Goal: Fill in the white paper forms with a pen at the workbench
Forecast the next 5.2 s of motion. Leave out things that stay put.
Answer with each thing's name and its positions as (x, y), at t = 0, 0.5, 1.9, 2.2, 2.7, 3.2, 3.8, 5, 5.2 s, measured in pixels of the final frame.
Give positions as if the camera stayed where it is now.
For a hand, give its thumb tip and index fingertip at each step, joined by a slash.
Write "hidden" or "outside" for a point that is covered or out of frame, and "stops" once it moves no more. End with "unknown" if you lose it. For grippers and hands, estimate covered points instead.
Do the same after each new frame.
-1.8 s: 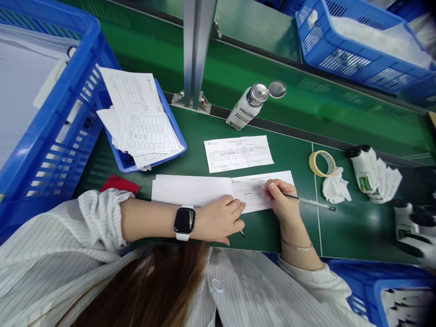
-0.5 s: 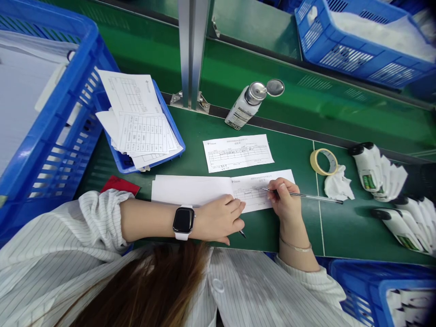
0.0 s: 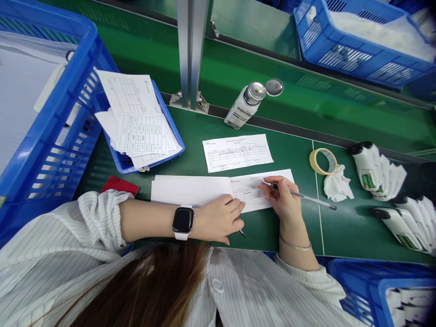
right hand: (280, 179)/(265, 180) (263, 180)/(266, 186) (257, 184)/(267, 197) (257, 184)/(267, 196) stops

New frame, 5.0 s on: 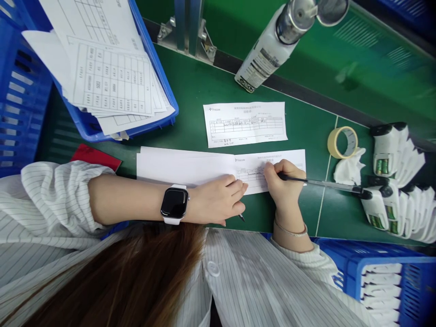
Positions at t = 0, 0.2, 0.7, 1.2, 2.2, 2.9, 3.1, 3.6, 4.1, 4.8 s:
clear pen with black grip: (309, 181) (311, 181) (309, 181) (309, 181) (310, 181) (310, 181) (310, 181) (311, 178) (320, 180) (318, 180)
right hand: (268, 164)/(276, 179) (269, 163)/(278, 179) (269, 164)/(278, 179) (270, 163)/(278, 178) (270, 164)/(278, 179) (271, 164)/(279, 179) (270, 164)/(280, 179) (272, 164)/(282, 178) (289, 157)/(287, 164) (279, 162)/(284, 177)

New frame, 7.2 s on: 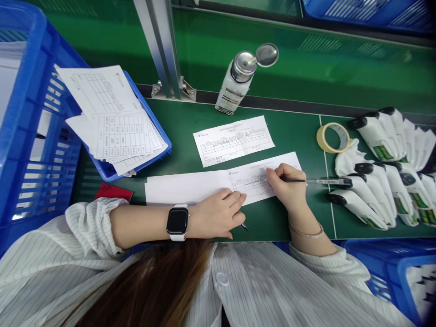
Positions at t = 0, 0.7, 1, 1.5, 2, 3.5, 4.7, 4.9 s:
right hand: (267, 170)/(278, 183) (272, 169)/(281, 183) (271, 170)/(280, 183) (270, 170)/(281, 184) (272, 169)/(282, 183) (274, 170)/(284, 183) (275, 169)/(286, 182) (277, 169)/(288, 181)

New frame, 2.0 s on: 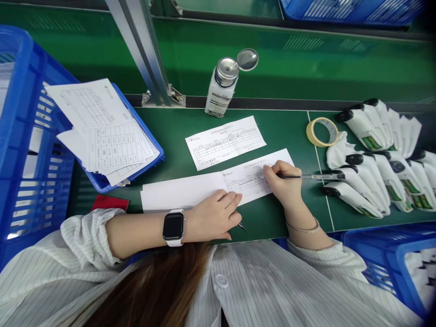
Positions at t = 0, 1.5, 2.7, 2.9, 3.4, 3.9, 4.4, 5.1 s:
clear pen with black grip: (302, 176) (301, 176) (303, 175) (305, 175) (305, 176) (308, 180) (309, 171) (305, 172)
right hand: (265, 167)/(275, 180) (266, 168)/(277, 180) (267, 166)/(279, 178) (270, 167)/(281, 178) (270, 167)/(282, 178) (276, 158)/(273, 161) (268, 163)/(281, 177) (269, 165)/(279, 178)

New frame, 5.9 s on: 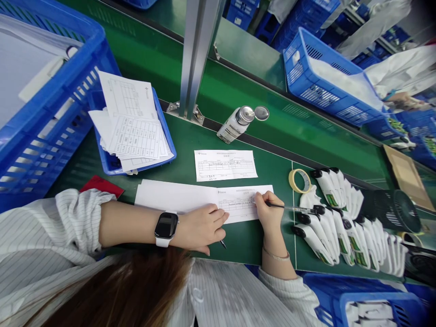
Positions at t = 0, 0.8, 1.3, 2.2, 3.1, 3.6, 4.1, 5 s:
clear pen with black grip: (285, 207) (286, 208) (287, 208) (290, 215) (290, 203) (288, 202) (288, 202) (271, 234)
right hand: (258, 194)/(265, 207) (258, 194)/(265, 207) (260, 194)/(266, 207) (278, 189)/(272, 190) (260, 192)/(269, 204) (261, 193)/(267, 203) (261, 194)/(268, 204) (250, 209)/(250, 217)

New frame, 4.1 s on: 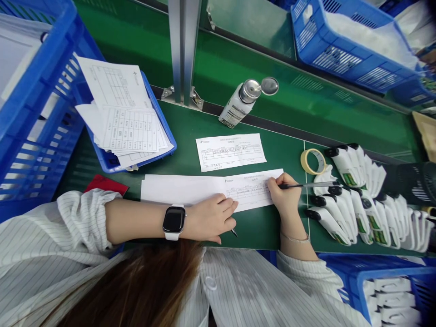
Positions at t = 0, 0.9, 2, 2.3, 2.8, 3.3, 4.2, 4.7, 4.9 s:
clear pen with black grip: (302, 185) (285, 221) (279, 219) stops
left hand: (223, 242)/(228, 219) (223, 242)/(227, 222) (227, 230)/(223, 229) stops
right hand: (272, 179)/(279, 189) (260, 196)/(261, 204) (247, 200)/(258, 215) stops

